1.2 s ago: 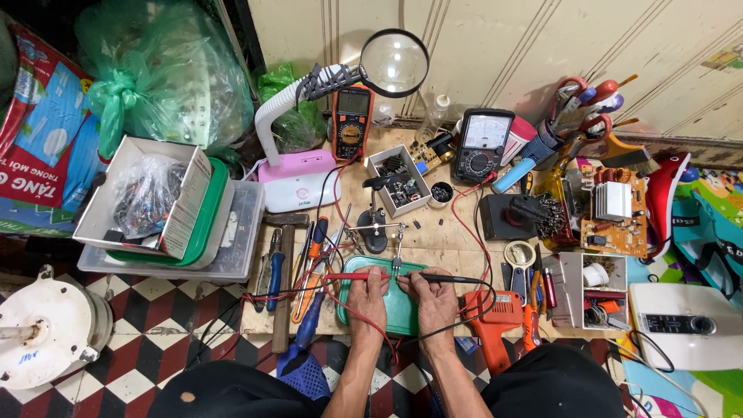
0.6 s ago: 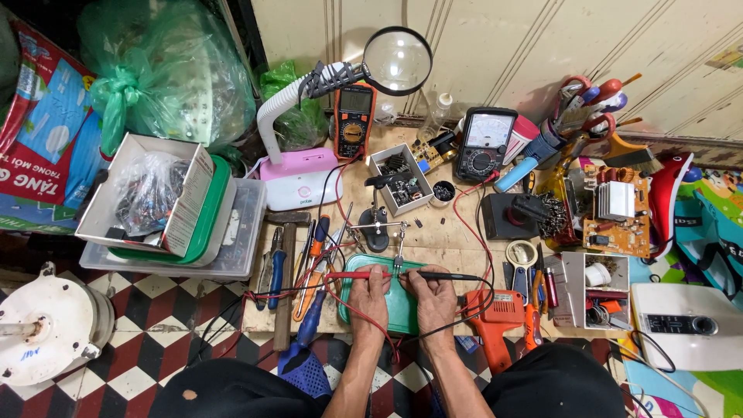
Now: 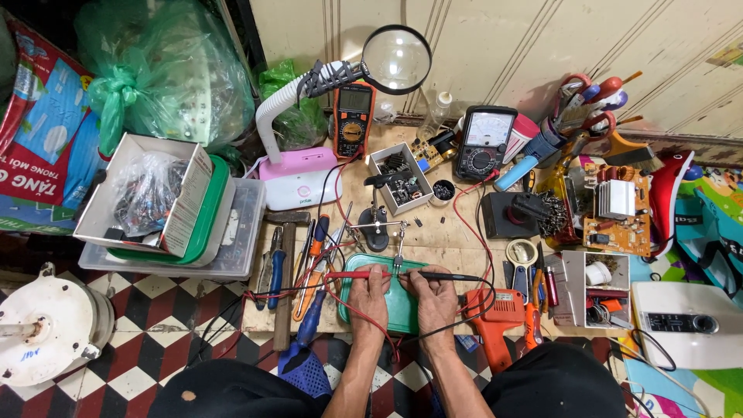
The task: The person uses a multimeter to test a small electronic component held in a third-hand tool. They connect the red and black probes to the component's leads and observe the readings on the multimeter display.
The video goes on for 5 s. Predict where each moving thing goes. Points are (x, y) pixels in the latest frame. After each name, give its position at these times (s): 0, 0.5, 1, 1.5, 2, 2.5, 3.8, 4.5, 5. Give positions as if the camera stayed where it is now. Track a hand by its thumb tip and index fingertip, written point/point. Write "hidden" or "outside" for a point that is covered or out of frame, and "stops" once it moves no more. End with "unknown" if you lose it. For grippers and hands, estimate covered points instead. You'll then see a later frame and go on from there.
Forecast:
red multimeter probe: (354, 274) (354, 274) (354, 275) (355, 277) (351, 278) (341, 331) hidden (443, 266) (443, 266)
small black three-legged transistor: (397, 266) (397, 266) (397, 266) (397, 266) (397, 266) (397, 266) (397, 266) (396, 269) (378, 289)
left hand: (375, 270)/(382, 270) (376, 269)/(382, 270) (375, 268)/(381, 270) (375, 268)/(381, 270) (369, 270)/(377, 270) (340, 311)/(346, 296) (370, 283)/(367, 275) (402, 263)/(399, 271) (359, 278)/(354, 283)
right hand: (413, 274)/(422, 271) (413, 272)/(421, 270) (414, 272)/(423, 271) (414, 273)/(422, 270) (416, 272)/(423, 270) (423, 281)/(427, 278) (435, 255)/(430, 243) (398, 241)/(395, 248) (401, 262)/(399, 260)

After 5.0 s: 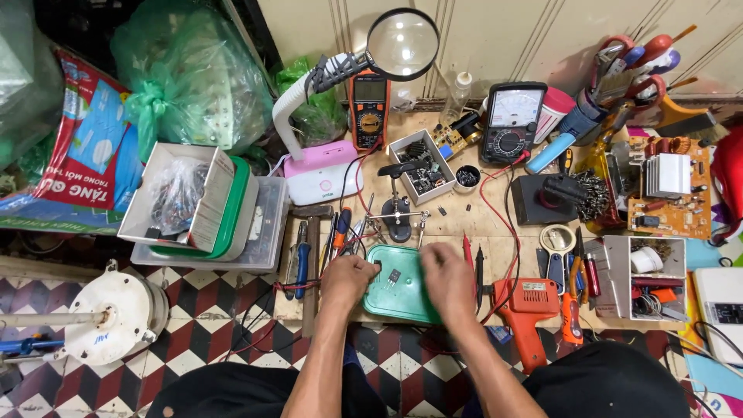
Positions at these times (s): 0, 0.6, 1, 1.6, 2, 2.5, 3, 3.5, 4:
small black three-legged transistor: (394, 278) (394, 278) (394, 278) (394, 278) (394, 278) (394, 278) (394, 278) (422, 271) (435, 276)
left hand: (379, 270)/(375, 276) (382, 242)/(378, 239) (383, 228)/(383, 234) (373, 226)/(376, 238) (383, 236)/(379, 244) (383, 235)/(380, 245) (408, 290)/(392, 277) (423, 277)/(415, 272) (432, 272)/(426, 268)
right hand: (420, 254)/(419, 252) (400, 273)/(412, 263) (414, 229)/(421, 224) (417, 235)/(420, 221) (429, 230)/(431, 233) (429, 233)/(429, 246) (427, 237)/(430, 247) stops

